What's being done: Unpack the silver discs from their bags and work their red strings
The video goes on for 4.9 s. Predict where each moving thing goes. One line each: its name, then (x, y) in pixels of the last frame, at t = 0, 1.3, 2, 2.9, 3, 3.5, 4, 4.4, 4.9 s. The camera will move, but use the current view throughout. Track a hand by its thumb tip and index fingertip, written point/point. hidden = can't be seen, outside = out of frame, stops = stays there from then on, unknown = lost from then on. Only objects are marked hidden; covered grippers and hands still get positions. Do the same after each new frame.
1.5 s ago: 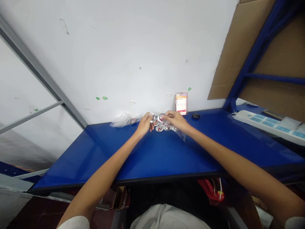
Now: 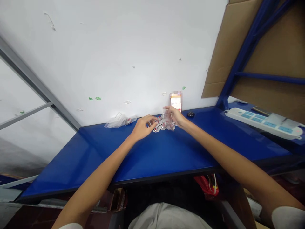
clear plastic bag: (167, 117) (157, 114) (153, 118) (152, 120) (151, 120) (152, 117) (107, 114) (115, 116) hidden
left hand: (157, 123)/(159, 122) (145, 112)/(156, 116) (153, 118)/(156, 118) (153, 117)/(155, 118) (151, 115)/(154, 117) (151, 117)/(151, 116) (104, 112)/(105, 112) (117, 112)/(115, 118) (128, 115)/(127, 114)
right hand: (166, 111)/(162, 109) (160, 115)/(160, 111) (158, 118)/(158, 114) (153, 123)/(155, 116) (154, 122)/(155, 117) (155, 121)/(156, 117) (157, 120)/(156, 117) stops

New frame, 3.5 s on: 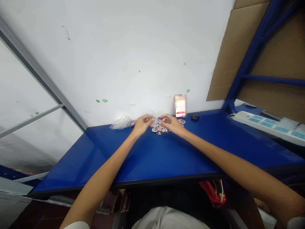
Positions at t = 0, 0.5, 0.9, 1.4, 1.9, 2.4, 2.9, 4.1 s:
clear plastic bag: (156, 119) (112, 116) (120, 117) hidden hidden hidden hidden hidden
clear plastic bag: (133, 122) (133, 122) (133, 122) (133, 122) (139, 118) (157, 125) (155, 120) (122, 116)
bunch of silver discs: (133, 123) (133, 123) (133, 123) (136, 120) (139, 118) (158, 127) (155, 122) (162, 123)
left hand: (156, 119)/(155, 118) (110, 114)/(111, 114) (122, 114)/(120, 119) (133, 117)/(132, 116) (136, 114)/(138, 115) (156, 130)/(157, 122) (150, 115)/(152, 113) (122, 113)/(123, 110)
right hand: (160, 123)/(160, 119) (161, 122)/(160, 119) (162, 123)/(160, 120) (162, 123)/(160, 120) (162, 123)/(159, 121) (160, 120)/(159, 122) (156, 126)/(153, 123) (163, 119)/(159, 123)

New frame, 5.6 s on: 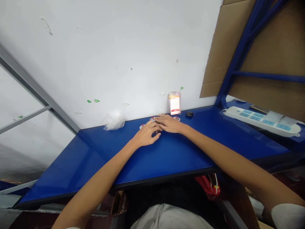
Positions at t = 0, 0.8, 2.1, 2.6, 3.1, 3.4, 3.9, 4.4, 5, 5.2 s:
pile of silver discs: (155, 124) (158, 125) (149, 126) (153, 124) (154, 125) (148, 123) stops
silver disc: hidden hidden hidden hidden hidden hidden (164, 127) (161, 127) (157, 122) (157, 122)
left hand: (160, 134)/(163, 132) (159, 132)/(162, 129) (144, 123)/(142, 128) (149, 126)/(151, 128) (150, 126)/(152, 127) (157, 133)/(162, 132) (153, 130)/(158, 130) (151, 130)/(156, 131) (157, 125)/(158, 122) (156, 125)/(157, 124)
right hand: (157, 125)/(152, 121) (163, 123)/(158, 117) (152, 114)/(146, 114) (164, 125)/(159, 123) (161, 125)/(161, 127) (162, 123)/(161, 124) (163, 124)/(163, 125) (160, 126)/(161, 128) (158, 121)/(157, 122) (158, 123)/(158, 123)

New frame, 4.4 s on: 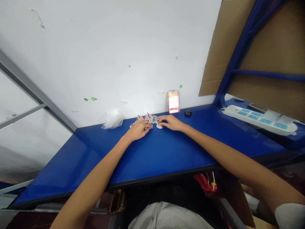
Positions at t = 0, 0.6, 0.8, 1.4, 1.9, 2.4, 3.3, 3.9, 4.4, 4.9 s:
silver disc: (160, 125) (156, 121) (155, 121) (155, 123) (165, 118) (167, 123) (169, 117) hidden hidden hidden
red string: hidden hidden hidden (154, 124) (152, 123) (154, 125) (155, 125) (161, 130) stops
left hand: (150, 128)/(154, 130) (156, 124)/(157, 121) (154, 124)/(155, 123) (154, 125)/(153, 125) (151, 126)/(150, 125) (151, 128)/(152, 127) (154, 127)/(153, 126) (149, 123)/(149, 124) (147, 122)/(148, 123) (154, 123)/(153, 124)
right hand: (159, 124)/(159, 126) (157, 120)/(156, 121) (156, 122)/(156, 121) (154, 131)/(150, 121) (163, 125)/(162, 118) (167, 128)/(166, 123) (166, 117)/(166, 118) (162, 130)/(162, 129) (159, 121)/(156, 119) (156, 117)/(157, 119)

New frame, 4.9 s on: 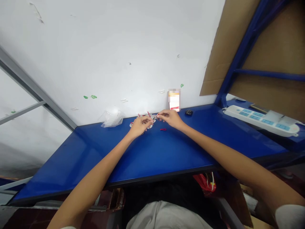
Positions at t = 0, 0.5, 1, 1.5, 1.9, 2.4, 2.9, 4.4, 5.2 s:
silver disc: (154, 118) (154, 119) (159, 114) (173, 116) (173, 117) (172, 117) (169, 118) hidden hidden
red string: hidden (154, 120) (154, 121) (161, 129) stops
red string: hidden hidden hidden hidden hidden hidden hidden (156, 121) (163, 129)
left hand: (154, 122)/(153, 123) (155, 121)/(154, 122) (153, 122)/(152, 123) (158, 128)/(158, 128) (155, 126)/(157, 127) (146, 120)/(149, 121) (147, 122)/(150, 121) (155, 118)/(155, 118) (149, 119)/(147, 119)
right hand: (156, 116)/(157, 118) (156, 120)/(156, 119) (159, 121)/(156, 111) (173, 117)/(173, 115) (178, 118)/(172, 119) (175, 121)/(171, 119) (171, 121)/(168, 120) (157, 123)/(156, 123) (164, 130)/(164, 131)

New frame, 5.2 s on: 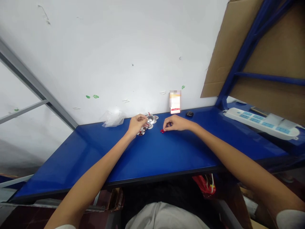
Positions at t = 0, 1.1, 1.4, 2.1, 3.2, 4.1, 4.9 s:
silver disc: (151, 119) (171, 118) stops
silver disc: hidden hidden hidden hidden (156, 120) (151, 119) (168, 114)
red string: hidden hidden hidden hidden (156, 122) (164, 129) (163, 130)
left hand: (150, 119)/(147, 120) (149, 120)/(149, 120) (148, 118)/(149, 120) (149, 125)/(151, 122) (156, 119)/(156, 122) (150, 119)/(151, 120) (151, 119)/(153, 118)
right hand: (164, 131)/(164, 131) (174, 115)/(176, 118) (172, 115)/(175, 117) (170, 115)/(169, 117) (159, 122)/(158, 122) (165, 129)/(164, 130) (171, 115)/(174, 118)

